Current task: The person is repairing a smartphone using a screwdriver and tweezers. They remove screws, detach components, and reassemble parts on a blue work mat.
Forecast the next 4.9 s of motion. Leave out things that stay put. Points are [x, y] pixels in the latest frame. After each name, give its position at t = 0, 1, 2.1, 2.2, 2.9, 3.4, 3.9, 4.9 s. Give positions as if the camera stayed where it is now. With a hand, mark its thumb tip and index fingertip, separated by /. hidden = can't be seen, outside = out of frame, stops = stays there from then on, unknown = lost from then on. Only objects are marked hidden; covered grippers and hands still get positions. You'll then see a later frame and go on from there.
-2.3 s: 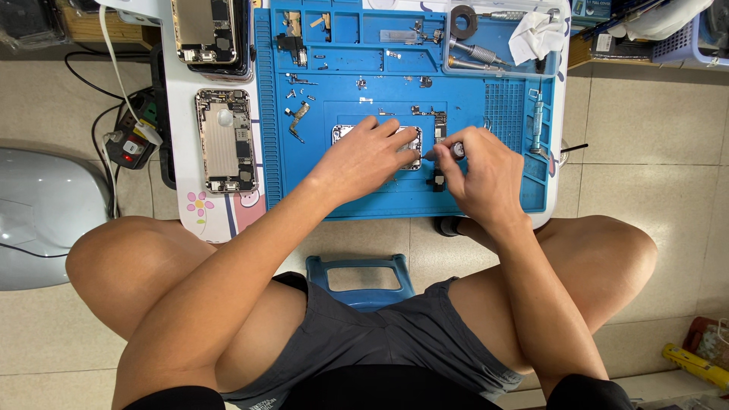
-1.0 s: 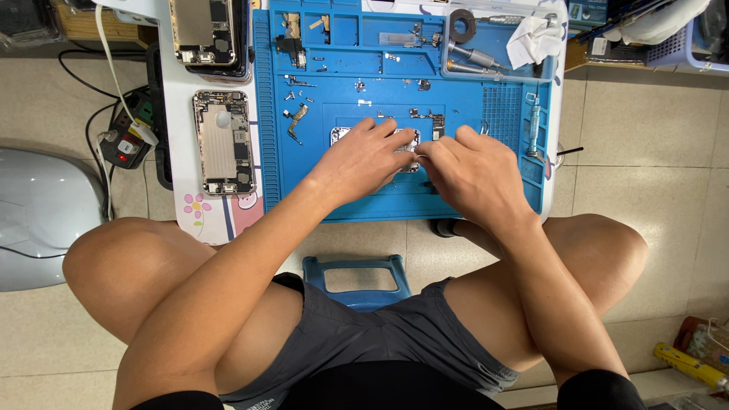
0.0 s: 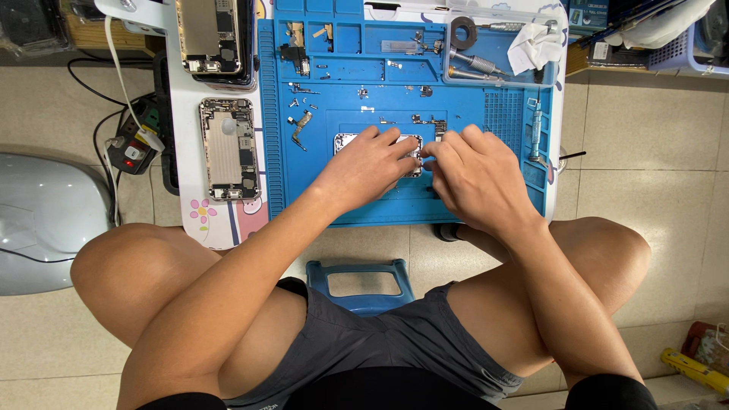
gray precision screwdriver: hidden hidden hidden hidden hidden hidden [492, 142] [535, 62]
right hand: [433, 161]/[431, 150] [432, 158]/[433, 153] [438, 153]/[436, 147] [435, 149]/[435, 145] [430, 154]/[432, 147] [431, 151]/[432, 146] [519, 129]/[501, 121] [547, 66]/[537, 54]

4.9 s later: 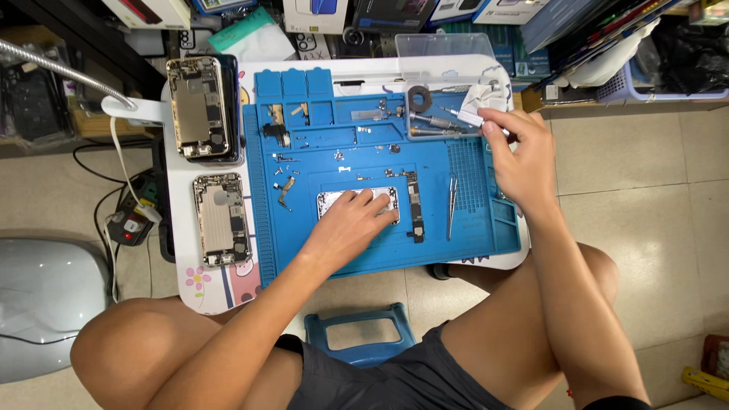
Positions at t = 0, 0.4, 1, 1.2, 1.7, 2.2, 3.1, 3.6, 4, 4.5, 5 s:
gray precision screwdriver: [476, 121] [455, 112] [450, 116] stops
small black speaker module: [276, 132] [276, 132] [276, 132] [276, 132] [276, 132] [276, 132] [335, 161] [376, 181] [405, 207] [395, 202] [393, 186]
left hand: [384, 218]/[389, 218] [384, 216]/[389, 214] [386, 217]/[390, 214] [382, 218]/[388, 214] [383, 215]/[389, 213] [374, 219]/[383, 210] [267, 125]/[280, 121] [372, 174]/[376, 161] [401, 205]/[408, 195] [385, 202]/[392, 189] [382, 184]/[383, 173]
right hand: [486, 124]/[476, 115] [465, 117]/[458, 108] [466, 121]/[461, 110] [489, 130]/[489, 125] [448, 200]/[450, 198] [454, 208]/[456, 207] [462, 209]/[457, 205] [446, 206]/[444, 189] [412, 206]/[405, 190] [405, 199]/[398, 191] [401, 193]/[398, 177]

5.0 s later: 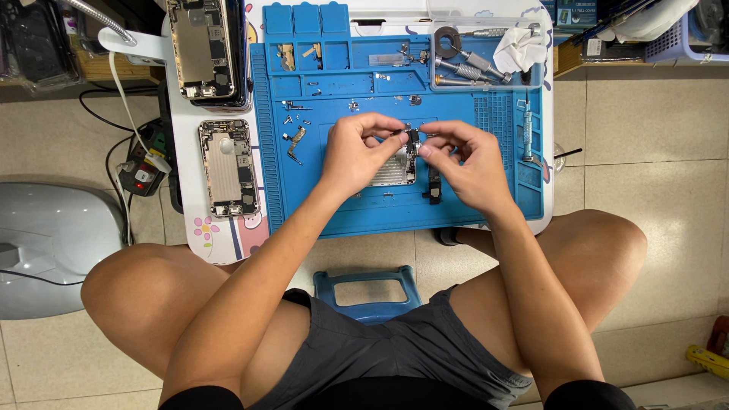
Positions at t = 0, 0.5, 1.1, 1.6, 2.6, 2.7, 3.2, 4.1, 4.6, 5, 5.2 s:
silver phone housing: [378, 166] [378, 166] [378, 166] [378, 166] [378, 166] [378, 166] [374, 165] [404, 185] [407, 211] stops
small black speaker module: [413, 141] [487, 124] [502, 164] [503, 166] hidden hidden hidden hidden [502, 166] stops
left hand: [401, 139]/[403, 126] [386, 127]/[392, 113] [309, 81]/[309, 77] [298, 78]/[304, 74] [419, 157]/[431, 138] [398, 172]/[412, 145] [393, 177]/[415, 137] [411, 157]/[416, 126] [413, 184]/[417, 157] [407, 173]/[420, 163] [409, 172]/[419, 166]
right hand: [422, 148]/[420, 131] [503, 133]/[501, 123] [525, 169]/[514, 164] [515, 160]/[512, 163] [444, 154]/[445, 155] [451, 150]/[451, 151] [452, 146]/[451, 150] [449, 150]/[449, 151] [419, 161]/[423, 162] [422, 164]/[425, 166] [422, 167]/[427, 167]

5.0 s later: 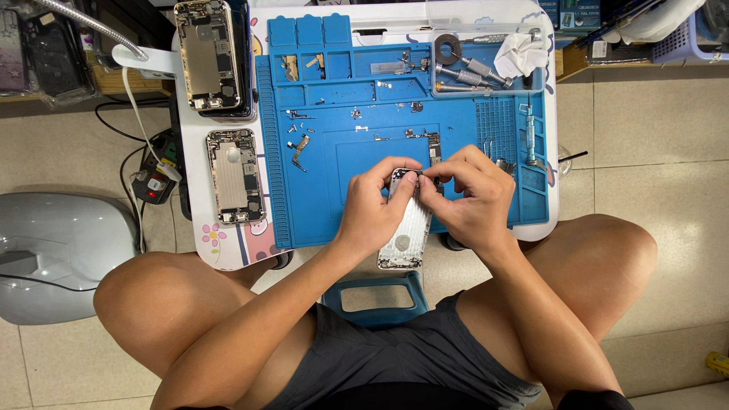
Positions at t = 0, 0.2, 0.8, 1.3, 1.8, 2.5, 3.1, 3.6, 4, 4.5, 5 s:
metal tweezers: [487, 154] [487, 154] [487, 154] [487, 154] [487, 154] [487, 154] [487, 154] [487, 154] [484, 160] [482, 165] [461, 174]
right hand: [423, 171]/[425, 173] [423, 174]/[427, 174] [421, 177]/[420, 173] [425, 175]/[425, 175] [425, 179]/[427, 182] [426, 180]/[427, 182] [423, 181]/[427, 187] [427, 180]/[430, 187] [460, 149]/[453, 154] [488, 168]/[494, 156] [479, 163]/[455, 162]

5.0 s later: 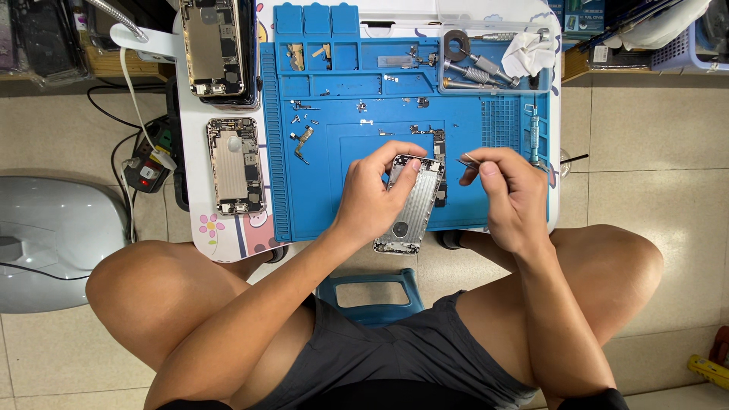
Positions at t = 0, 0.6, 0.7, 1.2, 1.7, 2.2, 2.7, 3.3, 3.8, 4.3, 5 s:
metal tweezers: [478, 166] [454, 171] [455, 170] [449, 171] [444, 167] [440, 168] [449, 174] [447, 175] stops
left hand: [412, 165]/[425, 155] [411, 164]/[423, 154] [412, 164]/[425, 155] [412, 168]/[425, 161] [411, 172]/[422, 157] [407, 165]/[417, 154] [412, 166]/[421, 156] [415, 170]/[428, 148] [413, 171]/[428, 158] [409, 172]/[421, 165] [411, 177]/[424, 171]
right hand: [486, 160]/[462, 158] [452, 168]/[449, 164] [454, 167]/[448, 163] [451, 166]/[447, 165] [446, 164]/[446, 163] [440, 165]/[440, 164] [444, 169]/[449, 162] [446, 170]/[447, 165] [447, 169]/[448, 166] [445, 170]/[447, 168] [445, 174]/[445, 172]

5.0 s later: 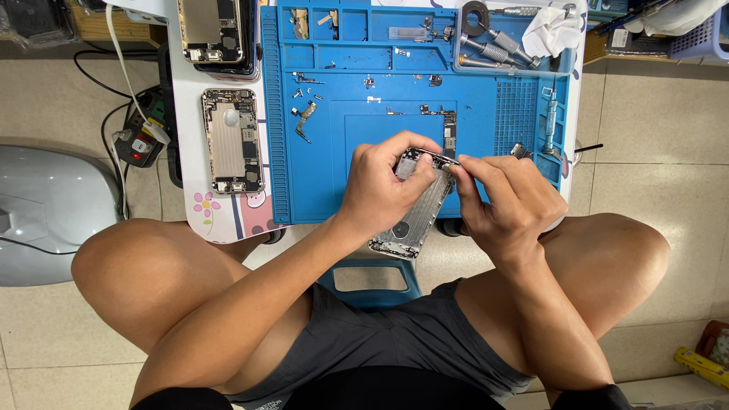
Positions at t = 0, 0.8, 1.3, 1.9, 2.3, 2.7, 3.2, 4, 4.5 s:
silver phone housing: [411, 203] [411, 203] [408, 199] [412, 199] [406, 198] [408, 160] [398, 139] [391, 147] [391, 149]
metal tweezers: [458, 163] [451, 159] [519, 139] [498, 161] [499, 166] [499, 171] [501, 178] stops
small black speaker module: [521, 153] [521, 153] [521, 153] [521, 153] [521, 153] [521, 153] [525, 159] [514, 160] [423, 137]
left hand: [423, 162]/[438, 156] [423, 165]/[438, 150] [410, 148]/[426, 138] [419, 145]/[434, 135] [431, 159]/[434, 131] [430, 183]/[431, 120] [407, 166]/[420, 137] [401, 174]/[407, 151] [401, 171]/[407, 156]
right hand: [461, 160]/[460, 158] [456, 156]/[454, 155] [511, 136]/[514, 125] [499, 163]/[509, 155] [449, 163]/[441, 152] [460, 148]/[458, 138] [537, 157]/[531, 146] [523, 165]/[523, 159] [436, 137]/[433, 130]

